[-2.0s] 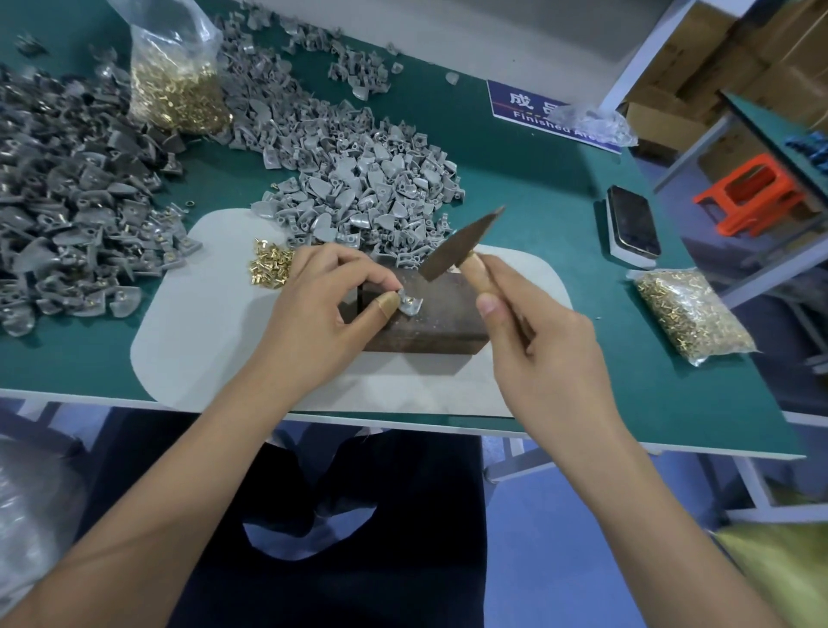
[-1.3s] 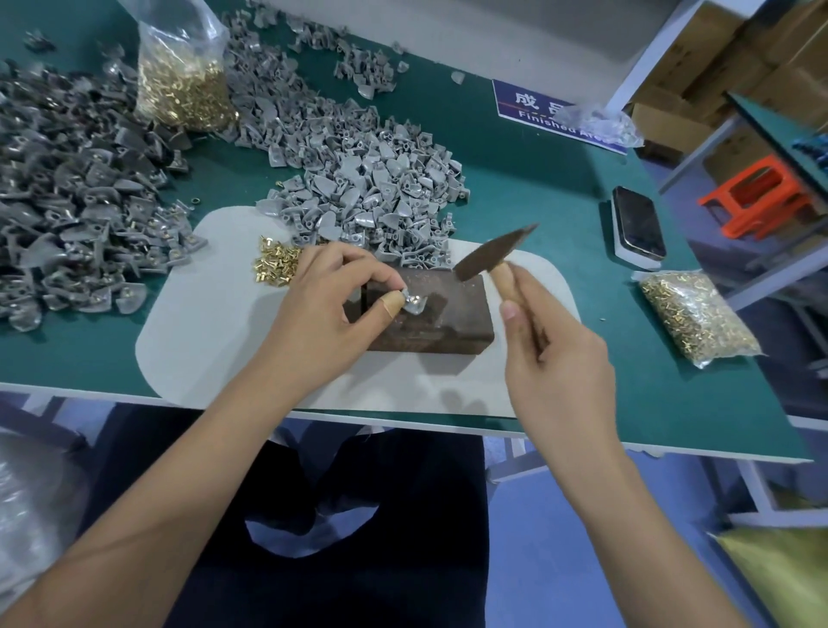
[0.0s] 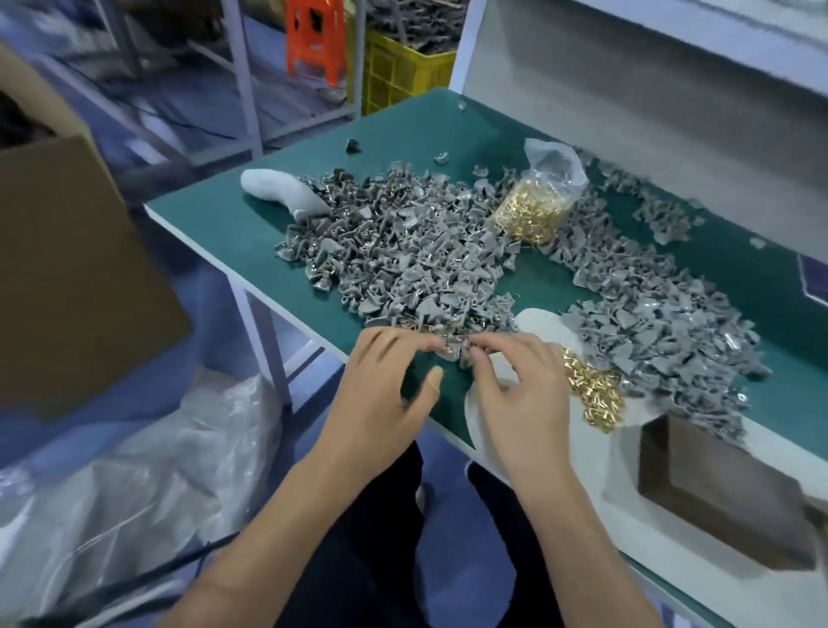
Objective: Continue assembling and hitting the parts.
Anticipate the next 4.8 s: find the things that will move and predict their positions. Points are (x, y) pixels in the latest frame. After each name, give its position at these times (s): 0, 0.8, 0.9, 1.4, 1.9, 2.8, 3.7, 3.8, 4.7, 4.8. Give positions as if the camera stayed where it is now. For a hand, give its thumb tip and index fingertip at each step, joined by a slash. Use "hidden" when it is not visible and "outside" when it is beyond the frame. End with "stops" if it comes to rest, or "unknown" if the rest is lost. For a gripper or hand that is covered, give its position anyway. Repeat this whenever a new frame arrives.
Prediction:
small grey plastic part: hidden hidden hidden hidden (609, 318) (634, 349) (663, 352) (664, 352) (727, 464) (728, 465)
left hand: (434, 369)/(438, 348) (528, 358)/(539, 342) (570, 368)/(584, 355) (572, 328)/(583, 305) (606, 320)/(617, 316) (641, 349)/(632, 353) (662, 356)/(668, 341) (662, 354)/(670, 341) (723, 457)/(726, 452) (727, 459)/(729, 454)
right hand: (476, 352)/(470, 341) (622, 337)/(610, 323) (682, 345)/(664, 332) (703, 400)/(685, 403) (702, 402)/(685, 405) (626, 405)/(624, 403) (780, 414)/(785, 422) (794, 423)/(799, 430) (734, 463)/(734, 460) (732, 464)/(730, 463)

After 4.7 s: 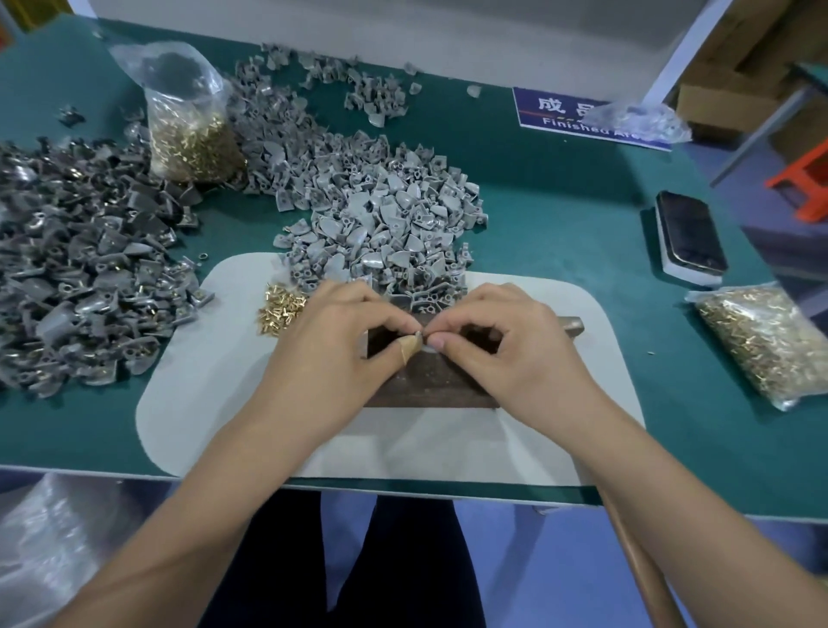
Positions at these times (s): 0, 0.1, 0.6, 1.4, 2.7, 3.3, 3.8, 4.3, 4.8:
wooden-handled hammer: (571, 328) (571, 328) (571, 328) (571, 328) (571, 328) (598, 309) (495, 306) (477, 319) (477, 319)
right hand: (433, 337)/(428, 335) (433, 338)/(426, 340) (422, 316)/(421, 327) (421, 320)/(423, 328) (430, 335)/(425, 336) (606, 320)/(604, 341) (510, 309)/(501, 329) (488, 328)/(475, 324) (494, 324)/(481, 317)

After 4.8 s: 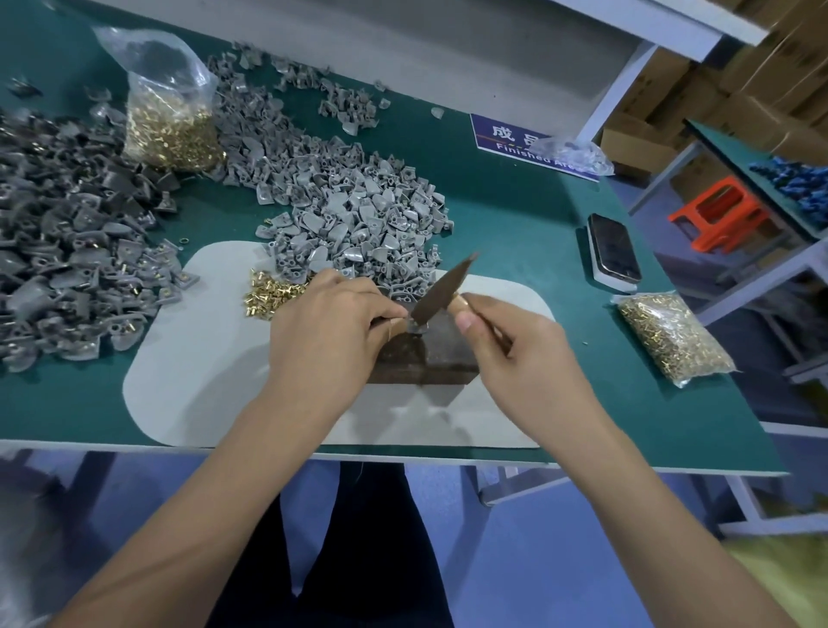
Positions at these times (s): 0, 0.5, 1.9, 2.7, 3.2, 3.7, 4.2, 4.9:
wooden-handled hammer: (455, 303) (466, 293) (518, 339) stops
small grey plastic part: (417, 325) (418, 325) (146, 321) hidden hidden hidden hidden hidden
left hand: (405, 318)/(404, 312) (408, 316)/(404, 314) (131, 340)/(129, 332) (160, 296)/(159, 297) (319, 331)/(319, 316) (321, 319)/(334, 311) (309, 324)/(319, 319) (354, 279)/(356, 266)
right hand: (471, 306)/(458, 302) (476, 304)/(464, 289) (158, 319)/(155, 323) (233, 267)/(228, 268) (362, 276)/(357, 292) (370, 267)/(362, 288) (373, 266)/(363, 281) (370, 289)/(356, 260)

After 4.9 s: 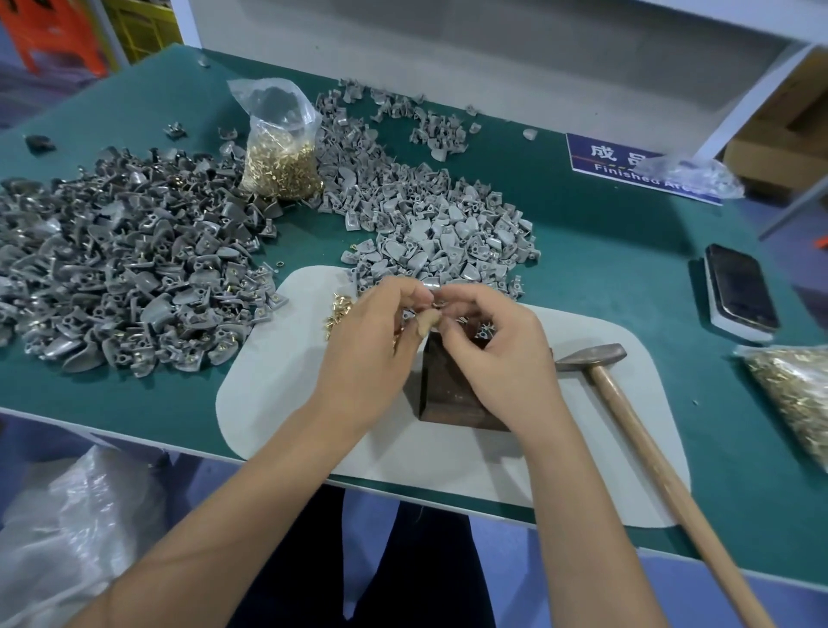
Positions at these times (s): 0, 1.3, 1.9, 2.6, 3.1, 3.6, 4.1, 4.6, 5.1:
small grey plastic part: hidden (411, 318) (423, 308) (450, 323) (468, 352) stops
left hand: (430, 312)/(432, 299) (410, 328)/(411, 302) (407, 323)/(422, 297) (439, 334)/(443, 309) (456, 346)/(455, 327) (456, 350)/(456, 342) stops
right hand: (445, 323)/(433, 293) (462, 305)/(464, 297) (461, 305)/(452, 298) (468, 300)/(460, 291) (482, 339)/(480, 342) (473, 347)/(470, 330) (467, 345)/(468, 352) (468, 353)/(480, 314) (473, 353)/(479, 320)

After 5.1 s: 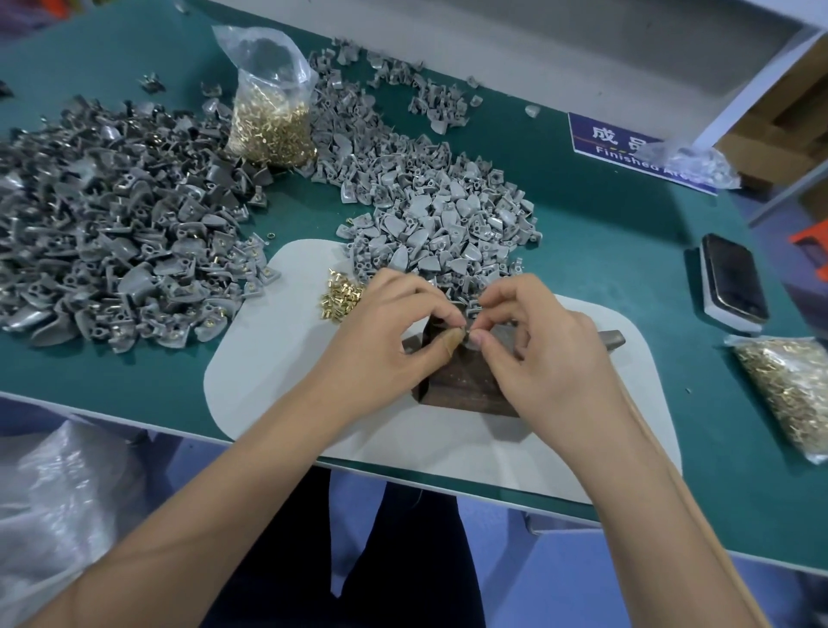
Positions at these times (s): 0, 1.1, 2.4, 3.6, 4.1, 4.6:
wooden-handled hammer: (629, 399) (629, 399) (629, 399) (629, 399) (607, 370) (563, 335)
right hand: (476, 337)/(485, 303) (473, 333)/(469, 306) (482, 337)/(480, 341) (475, 333)/(468, 344) (598, 391)/(612, 384) (565, 344)/(541, 348)

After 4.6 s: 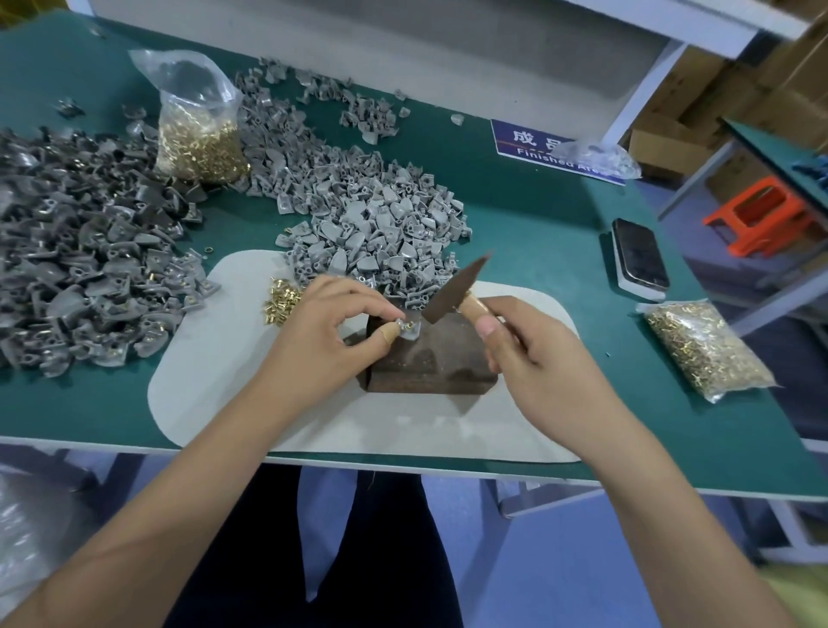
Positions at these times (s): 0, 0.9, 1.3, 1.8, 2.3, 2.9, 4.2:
wooden-handled hammer: (471, 306) (475, 279) (453, 314) (536, 329) (542, 341) stops
small grey plastic part: (409, 329) (409, 330) (407, 332) (408, 331) (308, 329) hidden hidden
left hand: (397, 326)/(402, 318) (399, 324)/(399, 316) (396, 324)/(397, 315) (395, 328)/(397, 321) (293, 332)/(297, 318) (78, 349)/(77, 324) (310, 280)/(312, 262)
right hand: (486, 319)/(469, 325) (492, 294)/(473, 278) (468, 325)/(453, 302) (554, 367)/(537, 329) (321, 329)/(315, 316) (139, 282)/(133, 290) (359, 273)/(363, 285)

